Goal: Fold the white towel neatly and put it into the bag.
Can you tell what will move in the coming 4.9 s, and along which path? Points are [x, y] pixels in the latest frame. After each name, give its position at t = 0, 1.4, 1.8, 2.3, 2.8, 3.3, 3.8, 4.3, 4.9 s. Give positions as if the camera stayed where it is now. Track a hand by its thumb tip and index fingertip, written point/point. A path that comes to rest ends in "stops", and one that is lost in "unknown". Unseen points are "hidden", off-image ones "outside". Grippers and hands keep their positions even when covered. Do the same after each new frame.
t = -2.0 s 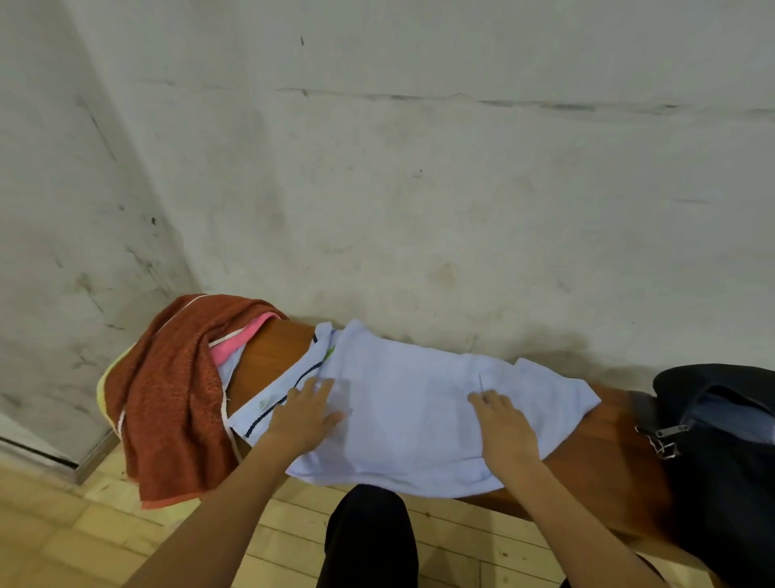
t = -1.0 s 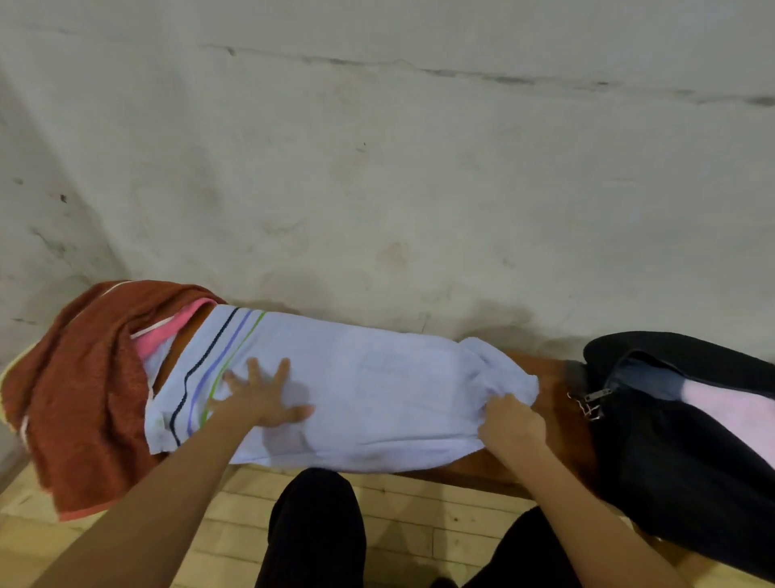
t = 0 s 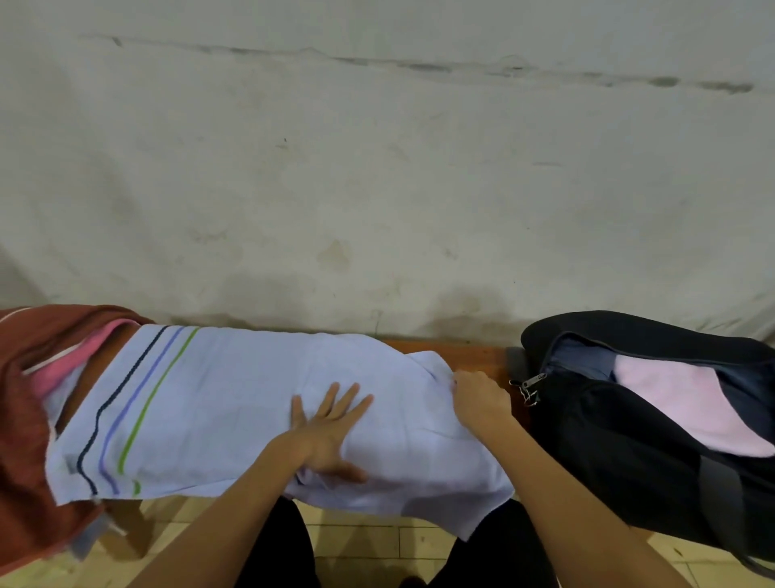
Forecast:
white towel with stripes: [279, 415] [287, 413] [308, 408] stops
left hand: [368, 477]/[369, 393] [395, 438]/[378, 381] [397, 442]/[381, 384] [297, 421]/[265, 383] [298, 421]/[266, 380] [318, 391]/[291, 354] [308, 384]/[290, 353] [232, 406]/[195, 375] [219, 359]/[183, 330]
right hand: [465, 391]/[459, 380] [497, 450]/[474, 392] [509, 467]/[482, 403] [391, 424]/[411, 385] [404, 410]/[428, 372] [426, 368]/[450, 344] [413, 367]/[438, 341] [304, 402]/[324, 363] [350, 351]/[372, 328]

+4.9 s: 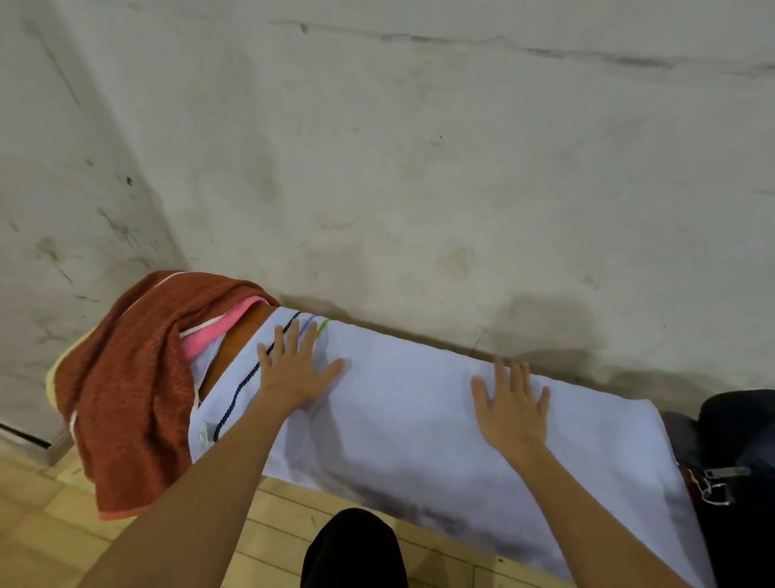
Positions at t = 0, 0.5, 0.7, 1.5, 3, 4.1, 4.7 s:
white towel with stripes: [442, 436] [442, 436] [442, 436] [442, 436] [442, 436] [454, 450] [446, 447]
left hand: [343, 357]/[312, 319] [333, 332]/[315, 310] [324, 327]/[310, 315] [355, 385]/[338, 349] [268, 394]/[258, 364] [217, 400]/[207, 418] [291, 379]/[266, 414]
right hand: [479, 378]/[503, 355] [602, 404]/[619, 415] [604, 400]/[624, 412] [567, 418]/[592, 393] [472, 401]/[480, 367] [427, 415]/[439, 378] [296, 321]/[300, 312]

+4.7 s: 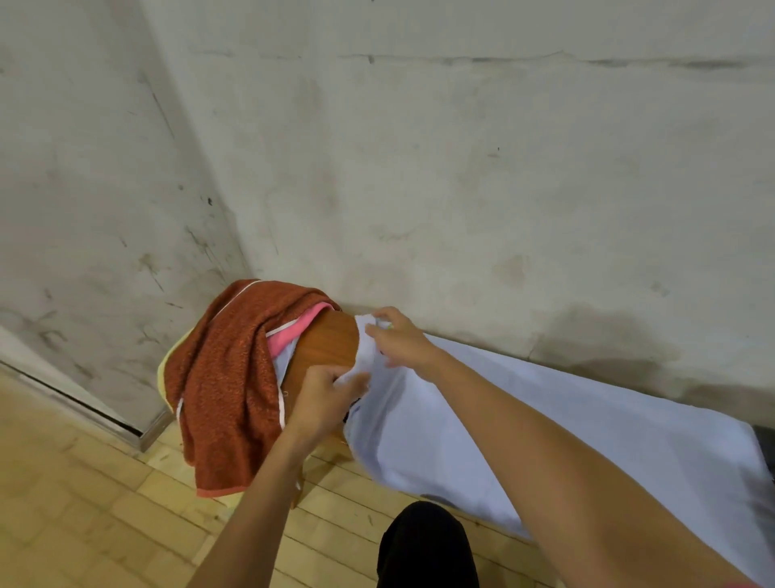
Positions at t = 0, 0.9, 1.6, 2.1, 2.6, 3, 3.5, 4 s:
white towel with stripes: [521, 443] [511, 443] [484, 433] [400, 405] [467, 405] [491, 423] [495, 439] [528, 404]
left hand: [367, 376]/[346, 406] [427, 431]/[405, 451] [372, 411]/[347, 433] [290, 364]/[270, 396] [437, 387]/[406, 418] [624, 455]/[602, 484] [630, 508]/[613, 494] [539, 463]/[525, 454]
right hand: [369, 324]/[370, 315] [403, 328]/[404, 320] [400, 279]/[399, 298] [350, 236]/[329, 247] [462, 255]/[440, 267] [580, 303]/[562, 321] [623, 369]/[613, 387] [691, 433]/[682, 453]

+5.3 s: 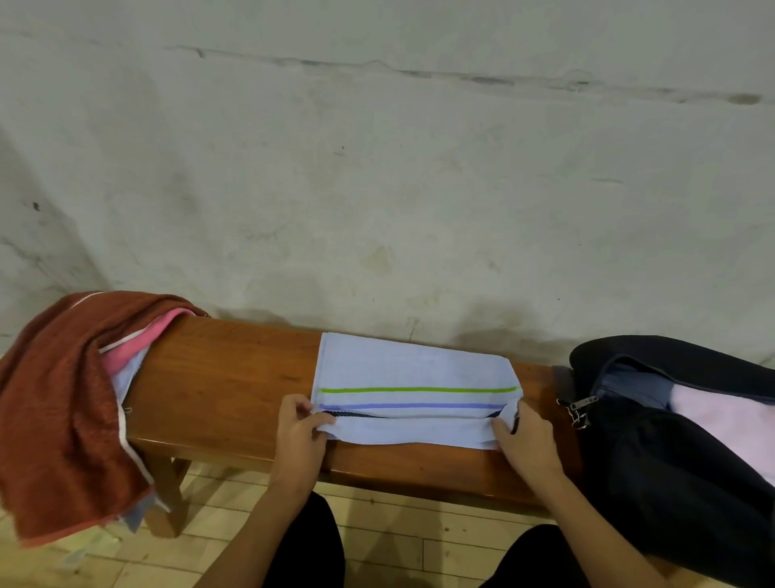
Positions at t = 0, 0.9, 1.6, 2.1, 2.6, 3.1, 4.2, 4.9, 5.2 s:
white towel with stripes: [415, 390] [419, 399] [428, 406] [427, 411] stops
left hand: [326, 424]/[323, 415] [327, 437]/[328, 411] [328, 435]/[333, 427] [323, 436]/[324, 424] [329, 440]/[330, 424] [332, 440]/[331, 421] [333, 436]/[333, 427] [330, 469]/[328, 448] [317, 467]/[327, 449]
right hand: [494, 418]/[502, 416] [523, 437]/[520, 425] [539, 456]/[533, 440] [529, 468]/[538, 443] [532, 469]/[529, 453] [542, 482]/[542, 457] [546, 462]/[539, 453] [546, 487]/[544, 467] [543, 489]/[539, 466]

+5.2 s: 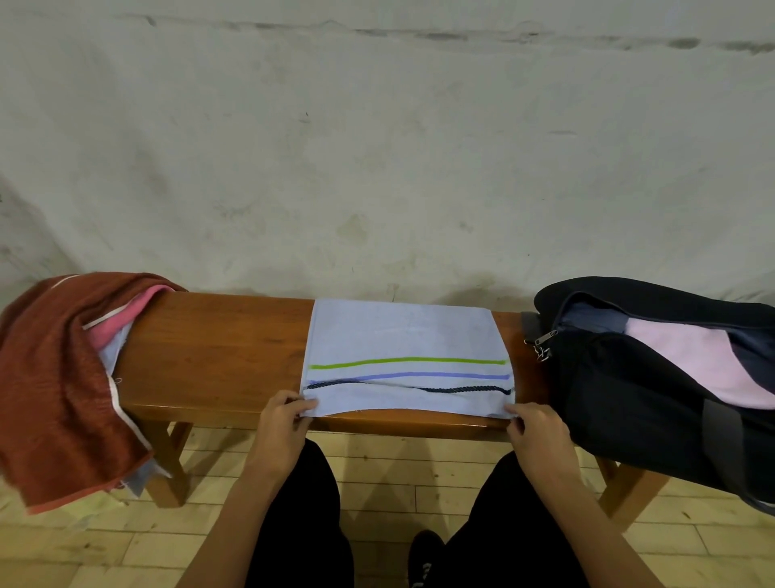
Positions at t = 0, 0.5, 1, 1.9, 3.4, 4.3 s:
white towel with stripes: [407, 359] [405, 362] [403, 352] [390, 301] [388, 334] [392, 355]
left hand: [306, 416]/[313, 400] [300, 401]/[306, 395] [289, 388]/[296, 374] [237, 175]/[247, 168] [289, 247]/[293, 247] [358, 359]/[349, 329]
right hand: [512, 416]/[508, 397] [491, 428]/[499, 411] [518, 392]/[513, 383] [563, 176]/[546, 181] [509, 258]/[495, 258] [427, 356]/[430, 325]

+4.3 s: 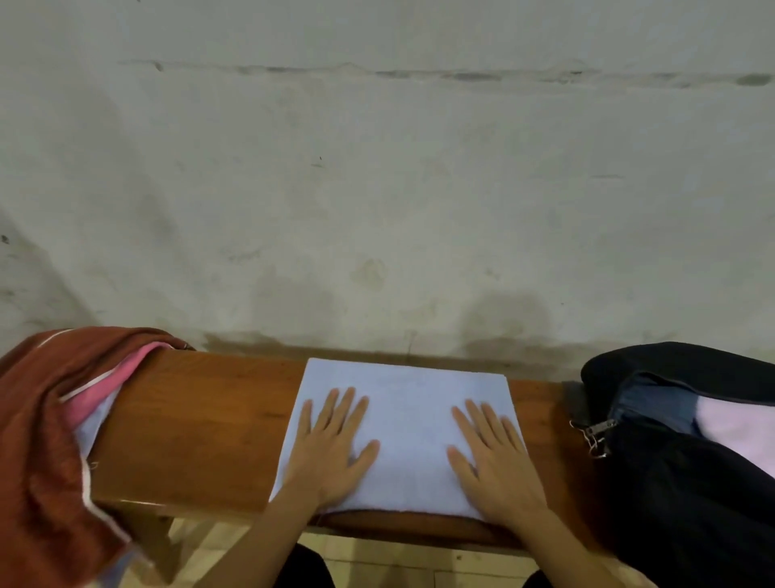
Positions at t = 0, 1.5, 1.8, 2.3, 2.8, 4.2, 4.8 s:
white towel with stripes: [402, 439] [402, 439] [402, 439] [402, 439] [420, 466] [420, 476] [421, 443]
left hand: [372, 442]/[362, 401] [385, 472]/[378, 427] [384, 443]/[380, 402] [354, 555]/[365, 470] [294, 507]/[319, 478] [300, 425]/[304, 424] [316, 377]/[318, 386]
right hand: [456, 447]/[458, 403] [476, 476]/[480, 427] [472, 449]/[478, 405] [468, 544]/[465, 463] [531, 552]/[508, 509] [541, 442]/[533, 451] [529, 396]/[522, 404]

